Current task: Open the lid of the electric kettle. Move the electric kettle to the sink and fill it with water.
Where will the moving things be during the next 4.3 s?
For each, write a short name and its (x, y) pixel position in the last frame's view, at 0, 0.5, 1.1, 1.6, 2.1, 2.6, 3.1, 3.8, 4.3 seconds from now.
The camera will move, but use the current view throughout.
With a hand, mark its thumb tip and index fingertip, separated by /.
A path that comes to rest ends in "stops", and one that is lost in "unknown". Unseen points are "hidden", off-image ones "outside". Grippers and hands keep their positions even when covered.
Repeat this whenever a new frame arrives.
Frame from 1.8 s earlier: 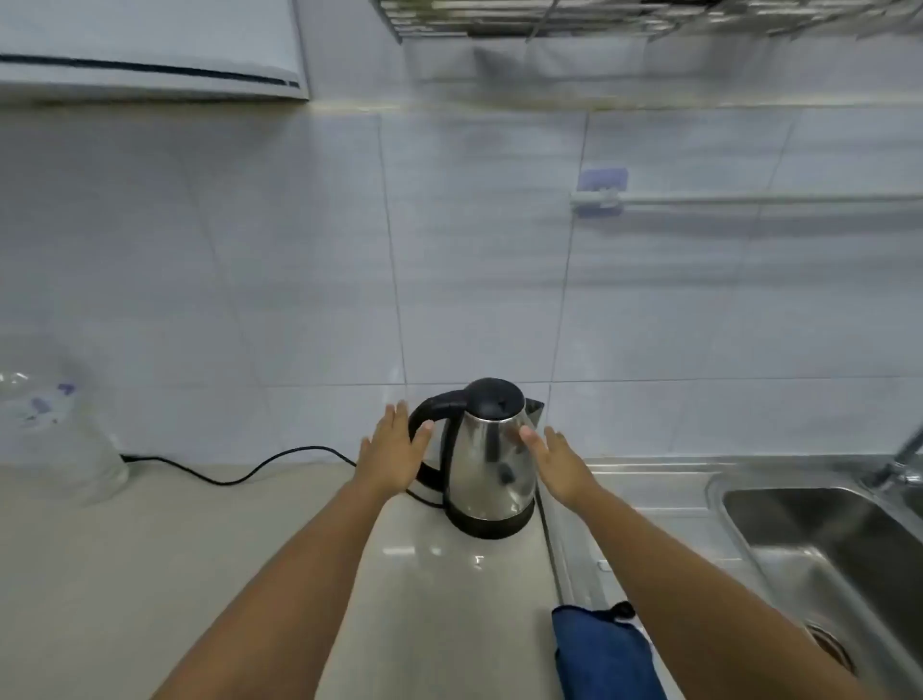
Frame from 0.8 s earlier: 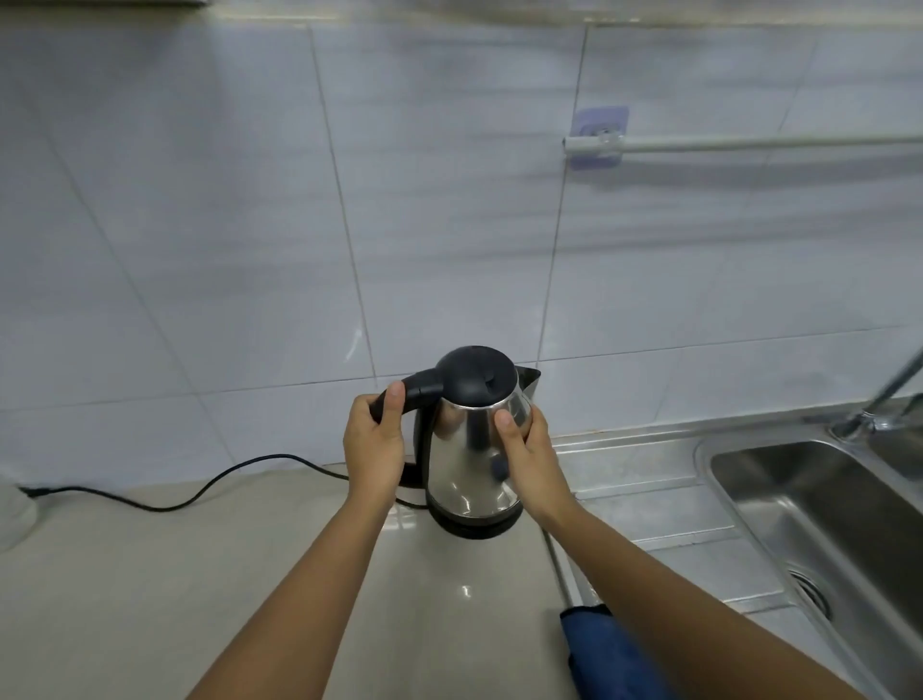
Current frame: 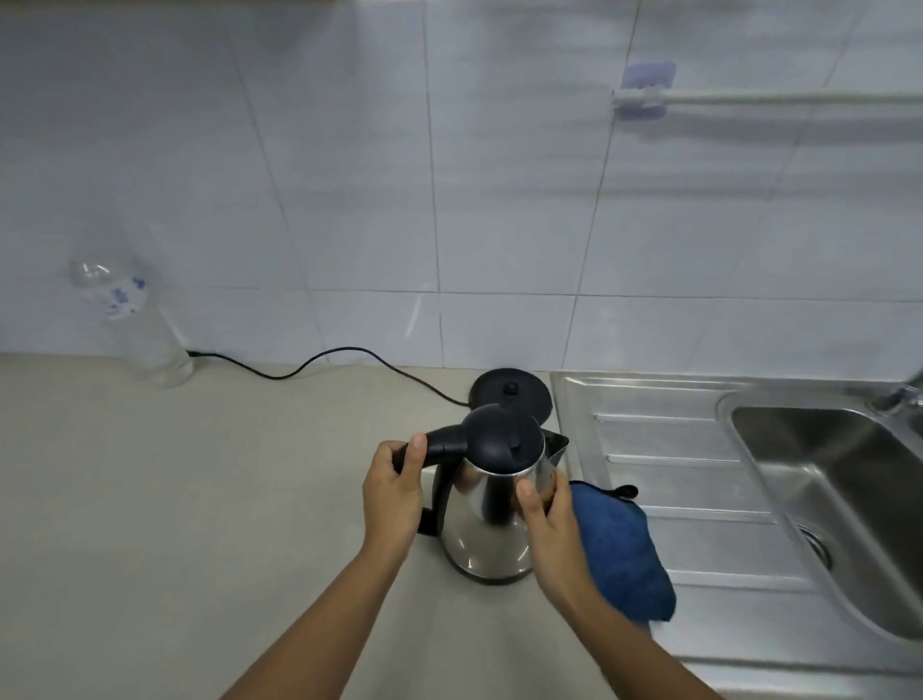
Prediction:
left hand: (416, 432)/(419, 456) (436, 423)/(424, 415) (523, 439)/(491, 399) (509, 422)/(493, 389) (523, 438)/(486, 369) (490, 414)/(455, 351) (435, 445)/(365, 391) (430, 457)/(423, 454) (436, 435)/(427, 455)
right hand: (520, 481)/(538, 452) (503, 505)/(534, 454) (506, 508)/(524, 462) (510, 512)/(528, 457) (512, 513)/(529, 460) (512, 513)/(530, 459) (513, 514)/(537, 463) (518, 517)/(550, 467) (528, 497)/(554, 460)

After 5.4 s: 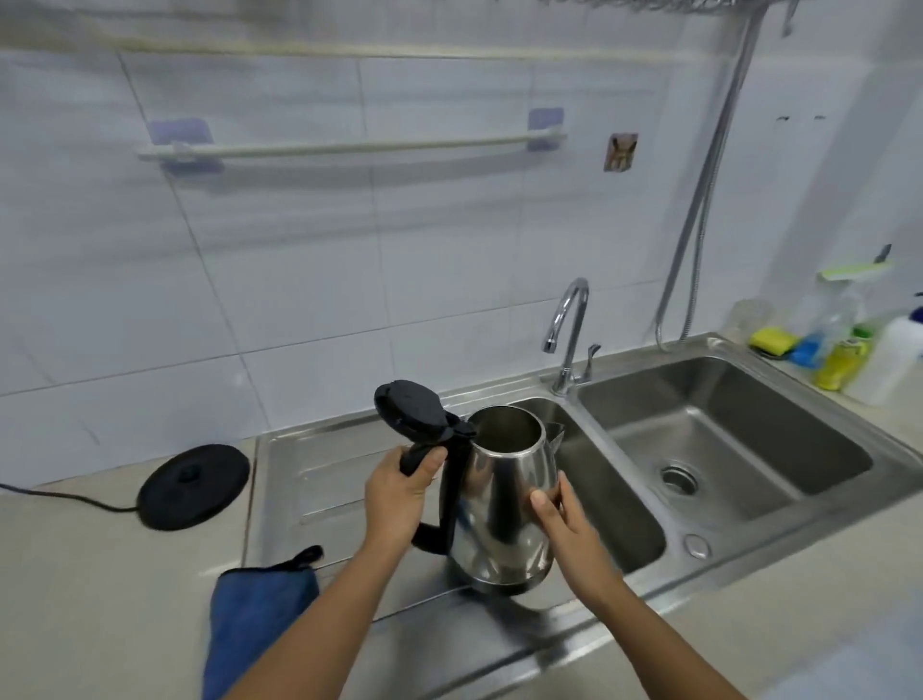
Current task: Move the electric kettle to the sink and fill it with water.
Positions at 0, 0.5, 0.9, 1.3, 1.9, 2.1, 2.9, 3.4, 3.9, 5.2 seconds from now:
stainless steel electric kettle with black lid: (500, 499) (545, 453) (544, 439) (542, 432) (539, 436) (539, 429) (532, 432) stops
left hand: (437, 447)/(427, 469) (505, 401)/(493, 420) (502, 398)/(491, 416) (498, 397)/(489, 405) (490, 403)/(486, 409) (493, 392)/(486, 404) (484, 397)/(481, 407) (485, 385)/(481, 402) (486, 390)/(480, 407) (479, 395)/(473, 413)
right hand: (535, 490)/(548, 460) (575, 446)/(584, 435) (590, 425)/(601, 410) (585, 371)/(593, 341) (597, 392)/(596, 358) (607, 400)/(600, 361) (559, 411)/(558, 410) (525, 433)/(561, 402) stops

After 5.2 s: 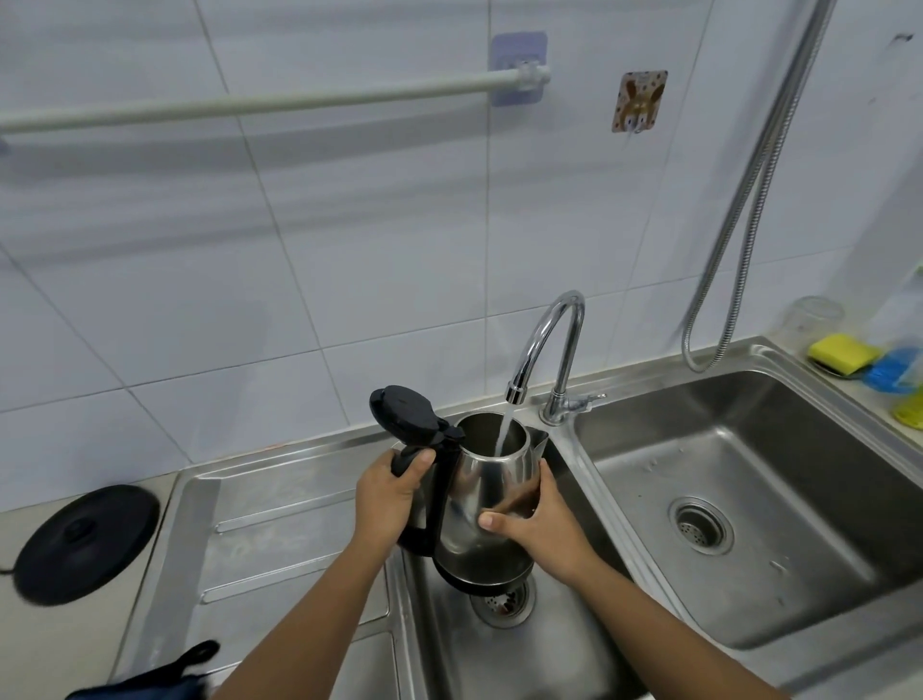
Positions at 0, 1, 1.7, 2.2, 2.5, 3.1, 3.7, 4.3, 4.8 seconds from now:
right hand: (473, 524)/(536, 455) (480, 520)/(534, 447) (484, 516)/(532, 451) (484, 507)/(530, 447) (482, 507)/(527, 449) (484, 505)/(527, 451) (478, 504)/(523, 449) (480, 503)/(523, 451) (487, 503)/(532, 453)

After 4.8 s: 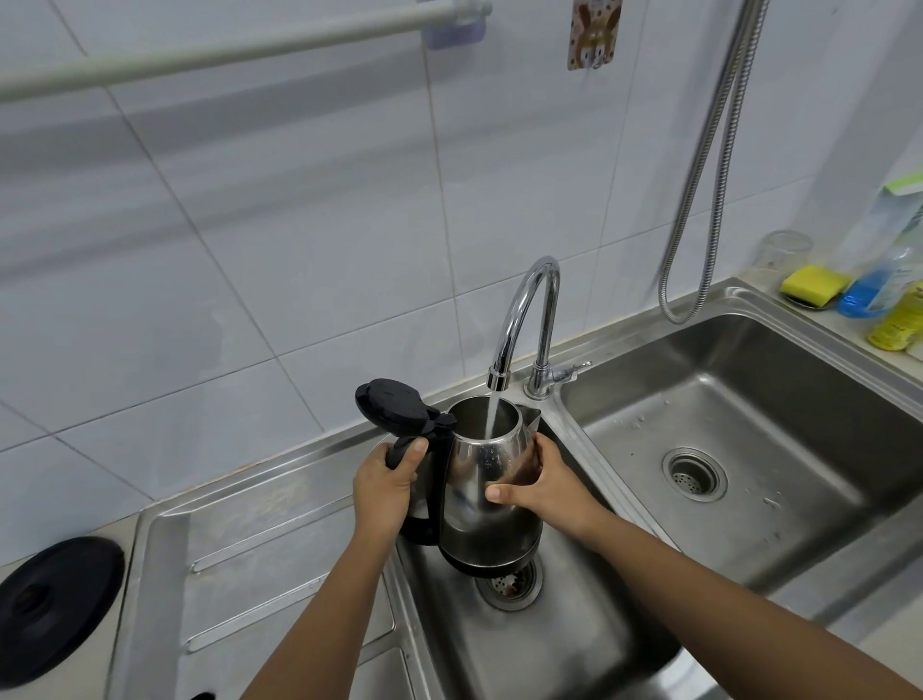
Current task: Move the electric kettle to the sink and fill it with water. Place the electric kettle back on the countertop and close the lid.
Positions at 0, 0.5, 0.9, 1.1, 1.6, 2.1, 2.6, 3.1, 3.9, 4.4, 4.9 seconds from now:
stainless steel electric kettle with black lid: (487, 486) (491, 489) (482, 487) (480, 487) (484, 475) (488, 479) (490, 518) (349, 648) outside outside outside
chrome faucet lever: (574, 369) (574, 369) (574, 369) (574, 369) (574, 368) (572, 352) stops
left hand: (416, 437)/(414, 460) (423, 439)/(419, 460) (409, 447)/(407, 469) (404, 446)/(403, 468) (405, 441)/(405, 455) (412, 445)/(411, 453) (407, 471)/(402, 487) (183, 633)/(212, 618) outside outside outside
right hand: (482, 500)/(522, 433) (486, 503)/(525, 436) (478, 508)/(516, 433) (490, 516)/(514, 434) (561, 413)/(595, 353) (560, 387)/(589, 331) (505, 529)/(545, 446) outside/(421, 506) outside outside outside

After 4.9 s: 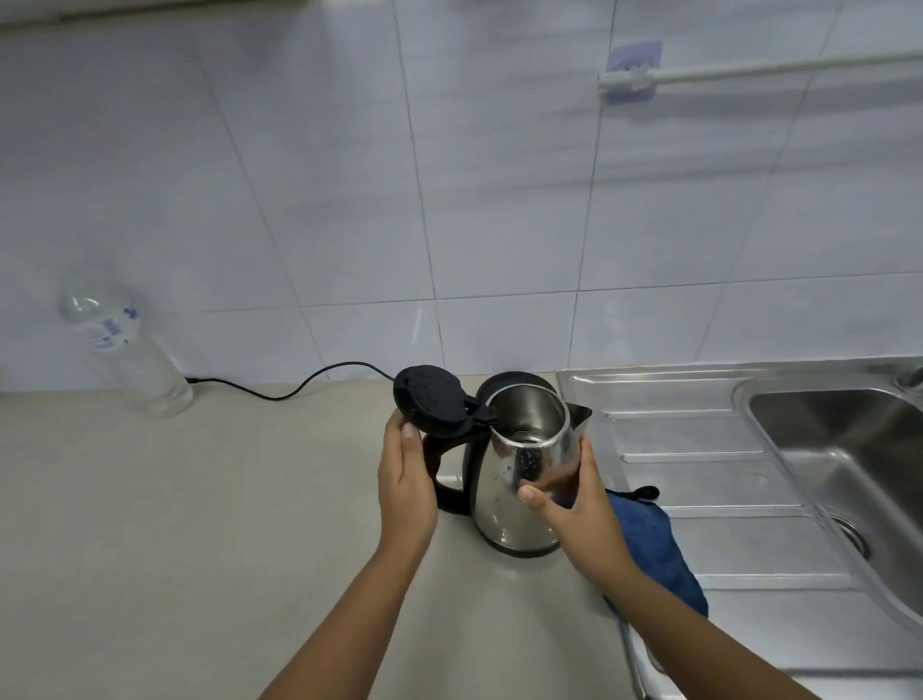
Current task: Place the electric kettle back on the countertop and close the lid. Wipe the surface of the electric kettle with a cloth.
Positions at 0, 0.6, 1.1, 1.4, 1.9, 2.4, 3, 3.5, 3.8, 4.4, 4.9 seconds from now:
stainless steel electric kettle with black lid: (521, 471) (524, 471) (528, 468) (527, 466) (525, 468) (509, 463) (500, 459) (503, 459) (471, 477) (499, 446) (501, 455)
blue cloth with black trim: (653, 550) (653, 550) (653, 550) (653, 550) (623, 551) (591, 476) (547, 462) (558, 494) (512, 438) (535, 495) (562, 514)
left hand: (409, 424)/(424, 399) (470, 372)/(477, 355) (542, 392)/(529, 379) (535, 395)/(519, 409) (463, 392)/(466, 430) (429, 413)/(440, 463) (428, 420)/(427, 461) (425, 425)/(423, 461) (430, 429)/(432, 462) (434, 421)/(446, 447) (434, 428)/(437, 458)
right hand: (514, 490)/(576, 427) (515, 489)/(573, 429) (517, 488)/(570, 426) (518, 490)/(581, 429) (578, 542)/(621, 489) (601, 451)/(606, 438) (544, 422)/(558, 407) (578, 454)/(576, 453) (486, 474)/(490, 399) (520, 535)/(474, 499) (570, 551)/(516, 537)

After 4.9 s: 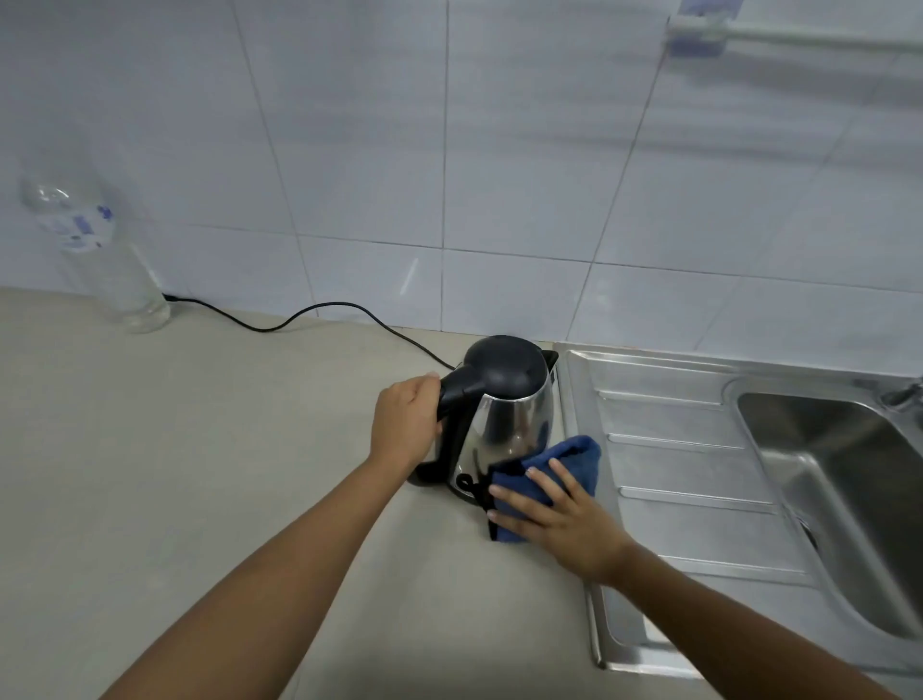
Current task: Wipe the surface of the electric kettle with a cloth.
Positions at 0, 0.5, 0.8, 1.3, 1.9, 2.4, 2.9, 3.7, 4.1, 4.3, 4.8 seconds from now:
stainless steel electric kettle with black lid: (498, 420) (500, 417) (500, 417) (509, 430) (493, 435) (500, 457) (508, 463) (518, 442) (515, 440) (517, 441) (511, 446)
blue cloth with black trim: (545, 485) (546, 470) (569, 411) (534, 497) (566, 454) (571, 491) (584, 429) (604, 398) (584, 462) (588, 409) (558, 508)
left hand: (431, 383)/(431, 414) (432, 370)/(441, 402) (427, 379)/(425, 414) (432, 384)/(432, 405) (424, 351)/(432, 380) (474, 384)/(434, 369) (508, 403)/(478, 386) (513, 363)/(516, 376) stops
right hand: (547, 521)/(496, 501) (555, 442)/(564, 446) (557, 362)/(541, 379) (531, 469)/(563, 474) (555, 397)/(536, 416) (553, 471)/(550, 458) (534, 393)/(519, 396) (553, 366)/(552, 366) (554, 411)/(539, 424) (539, 362)/(526, 372) (555, 474)/(555, 472)

